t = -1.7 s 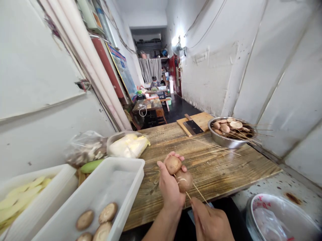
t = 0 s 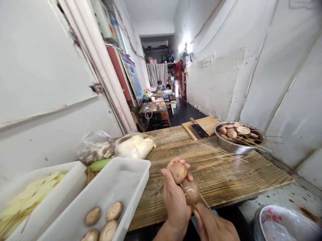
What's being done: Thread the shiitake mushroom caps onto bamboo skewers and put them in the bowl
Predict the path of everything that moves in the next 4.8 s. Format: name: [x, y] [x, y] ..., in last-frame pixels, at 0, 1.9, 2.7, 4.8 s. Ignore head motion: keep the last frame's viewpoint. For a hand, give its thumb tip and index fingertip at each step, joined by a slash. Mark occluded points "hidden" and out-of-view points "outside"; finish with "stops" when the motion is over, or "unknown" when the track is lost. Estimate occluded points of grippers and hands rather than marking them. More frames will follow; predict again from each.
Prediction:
double skewer of two mushrooms: [187, 187] [206, 153] [255, 122] hidden
large shiitake mushroom cap: [114, 211] hidden hidden [150, 151]
bamboo skewer: [221, 157] [221, 157] [221, 157] [206, 180]
left hand: [164, 167]/[179, 161] [196, 174]/[192, 168] unknown

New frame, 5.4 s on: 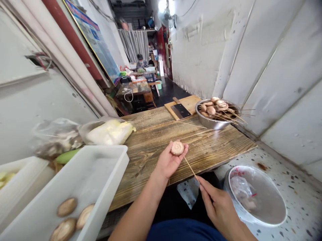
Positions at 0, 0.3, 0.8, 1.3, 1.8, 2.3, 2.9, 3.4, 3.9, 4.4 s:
large shiitake mushroom cap: [177, 148] [170, 148] [170, 148] [165, 151] [167, 152] [169, 150] [172, 152] [174, 153] [175, 153] [176, 154]
bamboo skewer: [192, 170] [184, 168] [186, 166] [183, 170] [184, 170] [185, 170] stops
left hand: [173, 142]/[179, 142] [167, 144]/[170, 141] [167, 142]/[170, 142] [161, 139]/[169, 141] [158, 141]/[172, 140] [167, 145]/[171, 143] [171, 147]/[175, 145] [173, 148]/[177, 145] [175, 149]/[179, 145] [176, 150]/[180, 145]
right hand: [202, 190]/[193, 176] [194, 185]/[185, 173] [194, 184]/[186, 173] [192, 186]/[183, 174] [192, 186]/[184, 175] [194, 187]/[186, 175] [195, 187]/[186, 176] [195, 187]/[185, 176] [194, 184]/[185, 177] [192, 180]/[183, 176]

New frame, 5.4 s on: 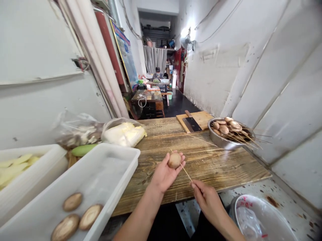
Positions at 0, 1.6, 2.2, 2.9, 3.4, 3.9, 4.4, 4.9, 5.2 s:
large shiitake mushroom cap: [175, 160] hidden [190, 183] [188, 188] [187, 192] [190, 192] [192, 186] stops
small shiitake mushroom cap: [73, 202] [77, 202] [169, 140] [169, 155] [174, 158] [177, 161] [177, 158] stops
bamboo skewer: [188, 175] hidden [195, 197] [193, 200] [192, 201] [196, 204] [198, 197] stops
left hand: [171, 154]/[176, 153] [91, 187]/[88, 187] [174, 138]/[176, 135] [172, 151]/[175, 149] [172, 155]/[176, 152] [176, 157]/[181, 156] [176, 155]/[181, 154] stops

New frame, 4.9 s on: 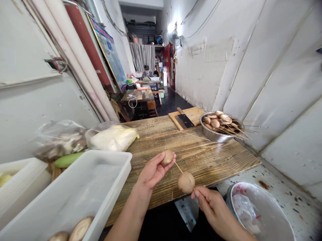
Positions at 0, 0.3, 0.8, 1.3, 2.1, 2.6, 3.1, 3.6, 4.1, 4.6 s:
large shiitake mushroom cap: [186, 182] [186, 181] [188, 183] [189, 180] [174, 168] [174, 171] [173, 169] [163, 166] [160, 163] [160, 164]
small shiitake mushroom cap: [167, 157] [168, 158] [172, 160] [180, 166] [168, 156] [166, 154] [167, 152] [156, 150] [154, 148] [152, 150]
bamboo skewer: [193, 191] [193, 191] [196, 193] [199, 193] [185, 193] [183, 194] [183, 189] [173, 184] [170, 181] [173, 183]
bamboo skewer: [197, 137] [197, 137] [197, 137] [197, 137] [197, 137] [197, 137] [197, 137] [197, 137] [193, 139] [173, 185]
left hand: [165, 154]/[170, 151] [167, 154]/[172, 152] [172, 156]/[177, 154] [179, 161]/[185, 160] [171, 156]/[175, 155] [176, 159]/[177, 158] [167, 155]/[173, 155] [157, 154]/[163, 153] stops
right hand: [196, 192]/[195, 203] [195, 190]/[195, 202] [198, 191]/[197, 204] [198, 189]/[198, 201] [180, 175]/[176, 185] [178, 177]/[176, 188] [178, 176]/[176, 185] [181, 157]/[182, 158] [189, 140]/[191, 137] [187, 206]/[178, 194]

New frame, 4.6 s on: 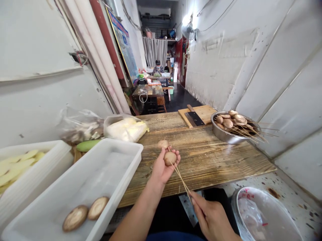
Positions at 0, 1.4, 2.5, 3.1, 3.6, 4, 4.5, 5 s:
large shiitake mushroom cap: [170, 158] [174, 158] [178, 162] [181, 165] [179, 172] [179, 174] stops
small shiitake mushroom cap: [163, 145] [164, 143] [168, 144] [171, 146] [169, 154] [169, 157] [171, 156] [173, 157]
bamboo skewer: [181, 178] [186, 176] [190, 179] [192, 180] [191, 183] [190, 185] stops
bamboo skewer: [181, 180] [185, 183] [188, 186] stops
left hand: [166, 147]/[171, 147] [166, 148]/[173, 149] [168, 151]/[178, 151] [173, 155]/[183, 155] [165, 145]/[169, 142] [167, 146]/[173, 145] [170, 147]/[174, 145] [172, 148]/[176, 147]

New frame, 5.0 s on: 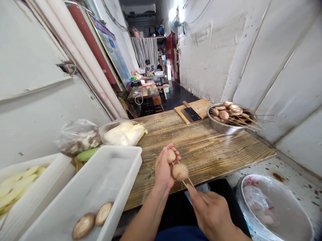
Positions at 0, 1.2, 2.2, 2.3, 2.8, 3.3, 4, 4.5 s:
large shiitake mushroom cap: [180, 172] [180, 177] [180, 179] [179, 179] [178, 178] [179, 178] [177, 175] [176, 173]
bamboo skewer: [191, 181] [189, 186] [189, 189] [189, 189] [187, 187] [188, 188] [185, 187] [185, 185]
bamboo skewer: [185, 185] [183, 189] [184, 192] [183, 193] [181, 191] [183, 192] [180, 190] [181, 186]
left hand: [168, 146]/[173, 145] [160, 157]/[175, 151] [159, 157]/[171, 152] [159, 157]/[171, 153] [159, 155]/[169, 151] [158, 157]/[169, 151] [161, 152]/[171, 150] [160, 151]/[170, 149]
right hand: [196, 197]/[186, 186] [190, 200]/[183, 190] [188, 201]/[183, 194] [188, 200]/[183, 194] [186, 196]/[181, 191] [189, 202]/[183, 196] [185, 199]/[180, 203] [186, 197]/[180, 196]

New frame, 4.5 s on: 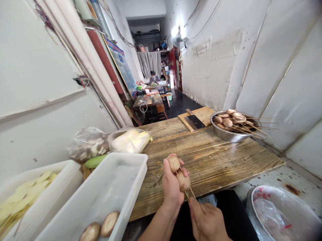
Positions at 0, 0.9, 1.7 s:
left hand: [167, 159]/[177, 157] [179, 159]/[176, 156] [177, 159]/[176, 156]
right hand: [194, 206]/[187, 206] [195, 200]/[187, 200] [191, 193]/[190, 207]

